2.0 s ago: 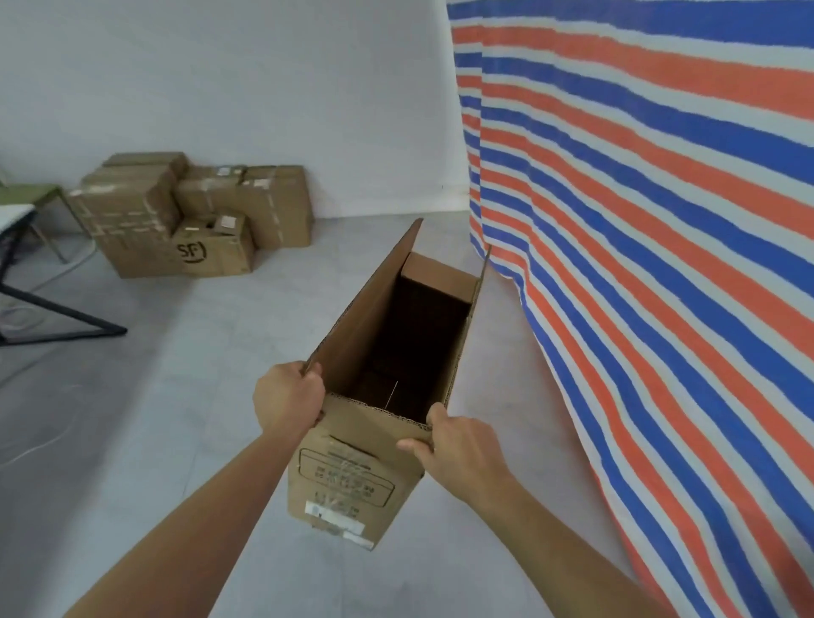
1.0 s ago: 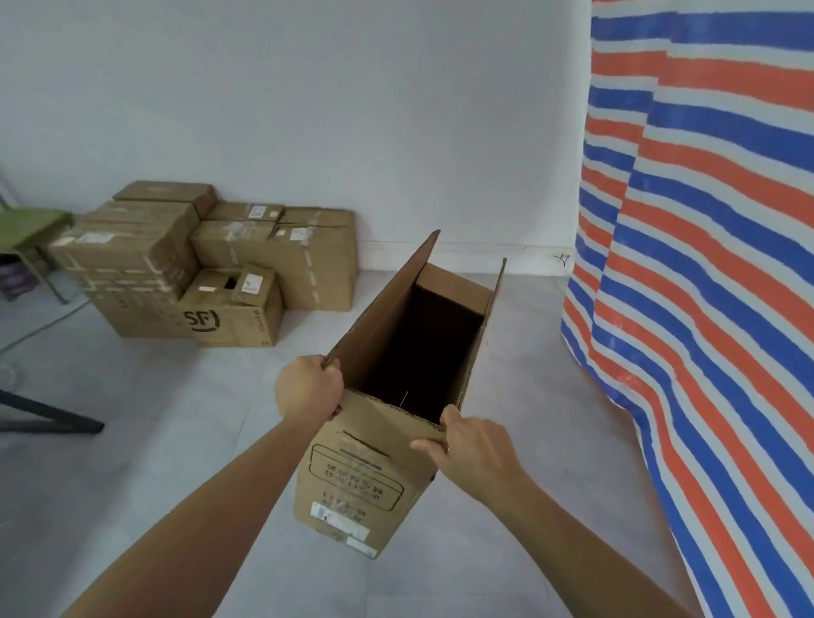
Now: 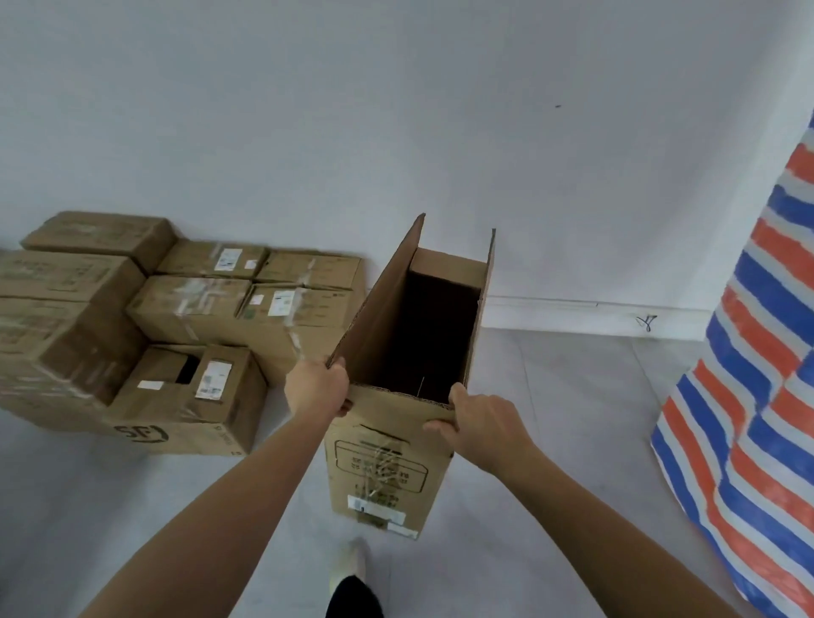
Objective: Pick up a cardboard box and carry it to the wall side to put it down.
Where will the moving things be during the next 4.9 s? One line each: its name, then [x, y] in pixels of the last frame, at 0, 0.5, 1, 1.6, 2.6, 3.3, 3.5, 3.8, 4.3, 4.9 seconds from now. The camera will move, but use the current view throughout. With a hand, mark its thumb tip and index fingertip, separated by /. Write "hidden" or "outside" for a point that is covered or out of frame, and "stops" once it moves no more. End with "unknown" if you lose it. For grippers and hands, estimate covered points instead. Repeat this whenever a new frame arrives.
narrow open cardboard box with white labels: [410, 372] [409, 296] [408, 295] [391, 309] [381, 316] [381, 316] hidden hidden hidden hidden
left hand: [338, 359]/[344, 367] [361, 299]/[364, 304] [375, 329]/[375, 333] [351, 351]/[357, 353] [385, 175]/[379, 190] [576, 50]/[549, 89] [780, 95]/[749, 157] unknown
right hand: [426, 417]/[454, 409] [421, 329]/[441, 326] [432, 343]/[438, 339] [418, 363]/[413, 355] [444, 174]/[446, 180] [688, 125]/[689, 185] outside unknown

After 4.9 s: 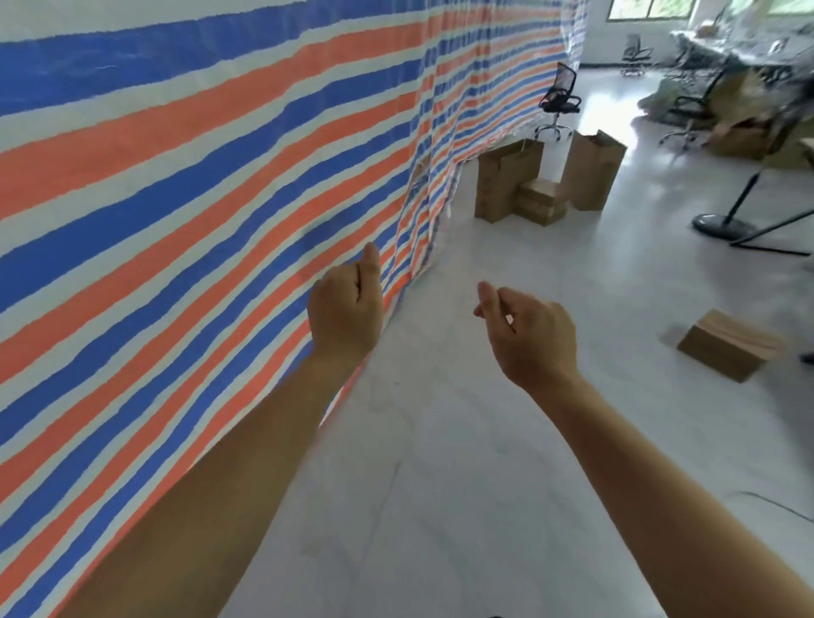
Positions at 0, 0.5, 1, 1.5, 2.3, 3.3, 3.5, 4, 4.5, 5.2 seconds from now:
narrow open cardboard box marked 19": [506, 180] [506, 180] [506, 180] [506, 180] [506, 180] [506, 180] [506, 180] [514, 184] [498, 180] [493, 130]
left hand: [376, 251]/[380, 287] [512, 160]/[488, 189] [507, 127]/[491, 154] [523, 107]/[520, 111] [508, 80]/[501, 96] [497, 118]/[496, 123] [492, 139]/[487, 140] [490, 158]/[485, 163] [486, 156]/[483, 161] [497, 104]/[494, 110]
right hand: [487, 285]/[482, 315] [573, 196]/[570, 226] [553, 150]/[558, 170] [558, 122]/[561, 138] [536, 95]/[538, 106] [520, 125]/[522, 128] [508, 144]/[510, 145] [504, 166]/[507, 173] [510, 157]/[508, 160] [522, 108]/[519, 112]

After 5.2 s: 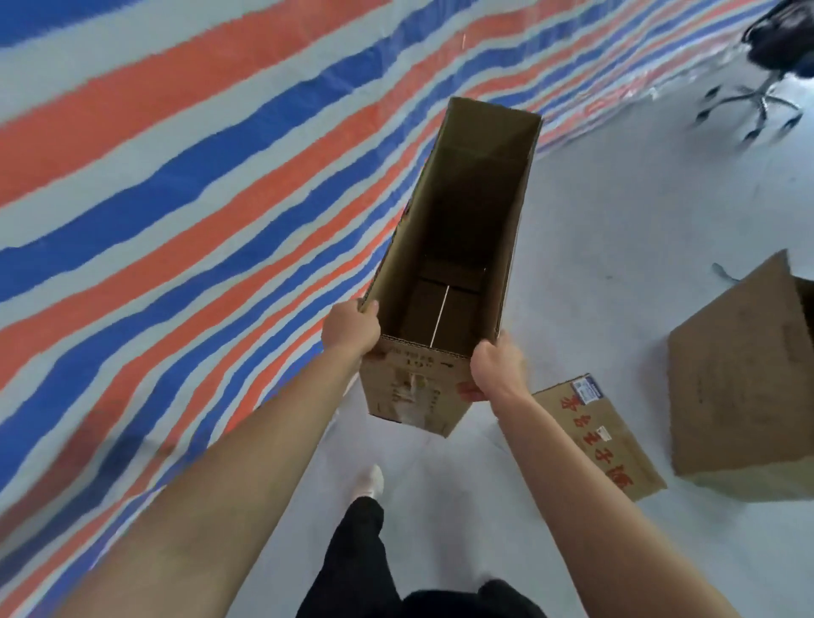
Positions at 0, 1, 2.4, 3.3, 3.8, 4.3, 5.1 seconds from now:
narrow open cardboard box marked 19": [445, 268] outside hidden hidden hidden hidden hidden
right hand: [487, 349]/[483, 339] outside unknown

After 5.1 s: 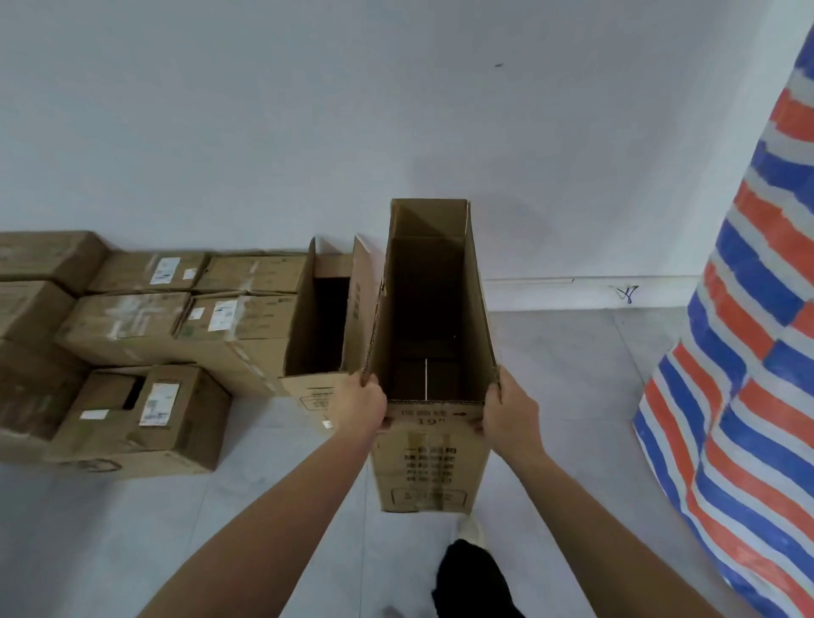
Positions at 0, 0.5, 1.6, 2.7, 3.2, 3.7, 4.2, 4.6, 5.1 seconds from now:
narrow open cardboard box marked 19": [429, 357] [420, 318] [400, 309] [355, 261] hidden hidden hidden hidden hidden
left hand: [371, 375]/[378, 374] [382, 345]/[376, 344] [371, 356]/[368, 363] [516, 79]/[475, 115] unknown
right hand: [495, 383]/[477, 377] [461, 343]/[462, 332] [424, 345]/[437, 343] [591, 131]/[609, 165] unknown

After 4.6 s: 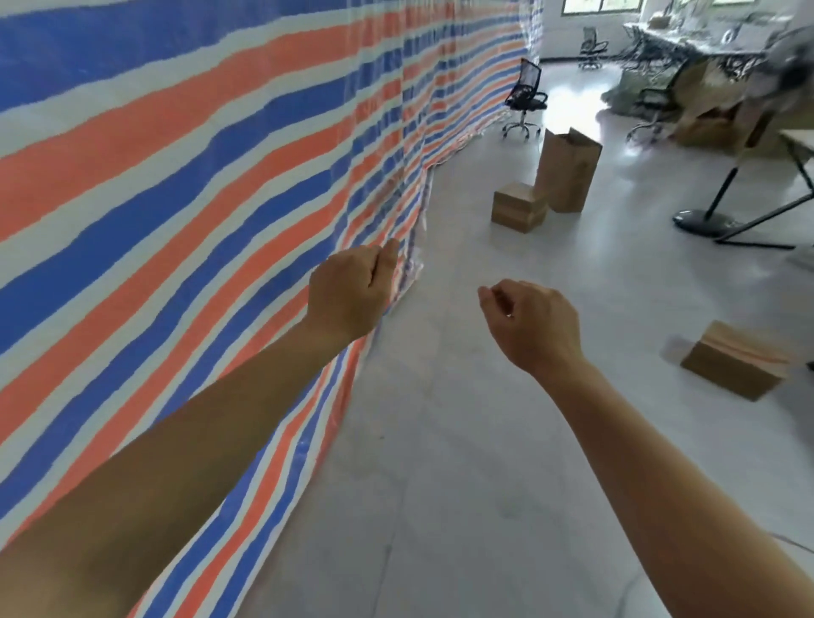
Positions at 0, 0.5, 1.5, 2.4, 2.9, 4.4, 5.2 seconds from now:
left hand: [392, 242]/[380, 287] [459, 139]/[446, 174] [564, 80]/[557, 96] [593, 70]/[588, 81] [602, 69]/[600, 77] [568, 153]/[563, 157] [565, 136]/[562, 142]
right hand: [488, 287]/[500, 314] [509, 173]/[519, 193] [595, 102]/[598, 114] [617, 85]/[619, 93] [624, 80]/[626, 87] [593, 142]/[599, 147] [597, 131]/[590, 133]

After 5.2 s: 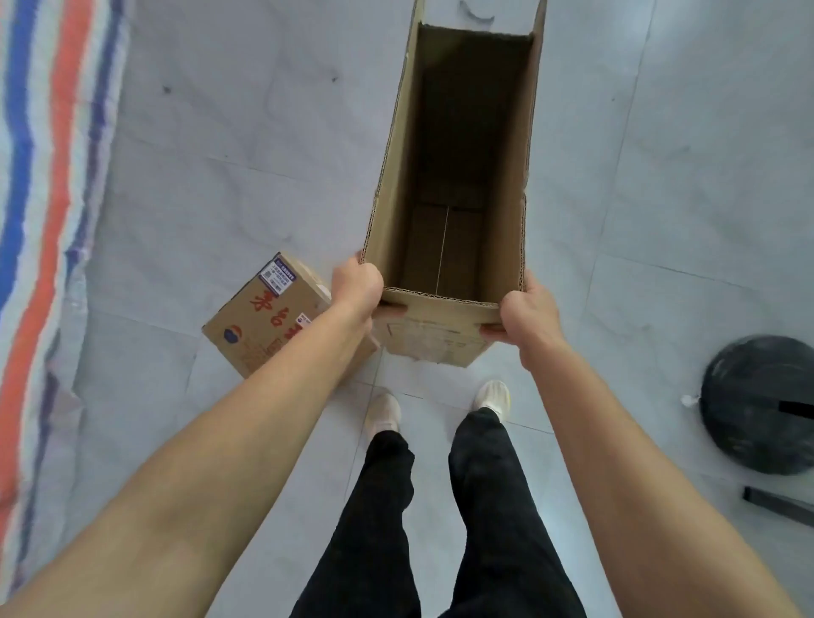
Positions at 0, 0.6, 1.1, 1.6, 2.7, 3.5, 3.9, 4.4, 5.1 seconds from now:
tall open cardboard box with two raised flaps: [452, 198] outside outside hidden hidden hidden hidden hidden hidden
left hand: [361, 282]/[371, 258] outside unknown

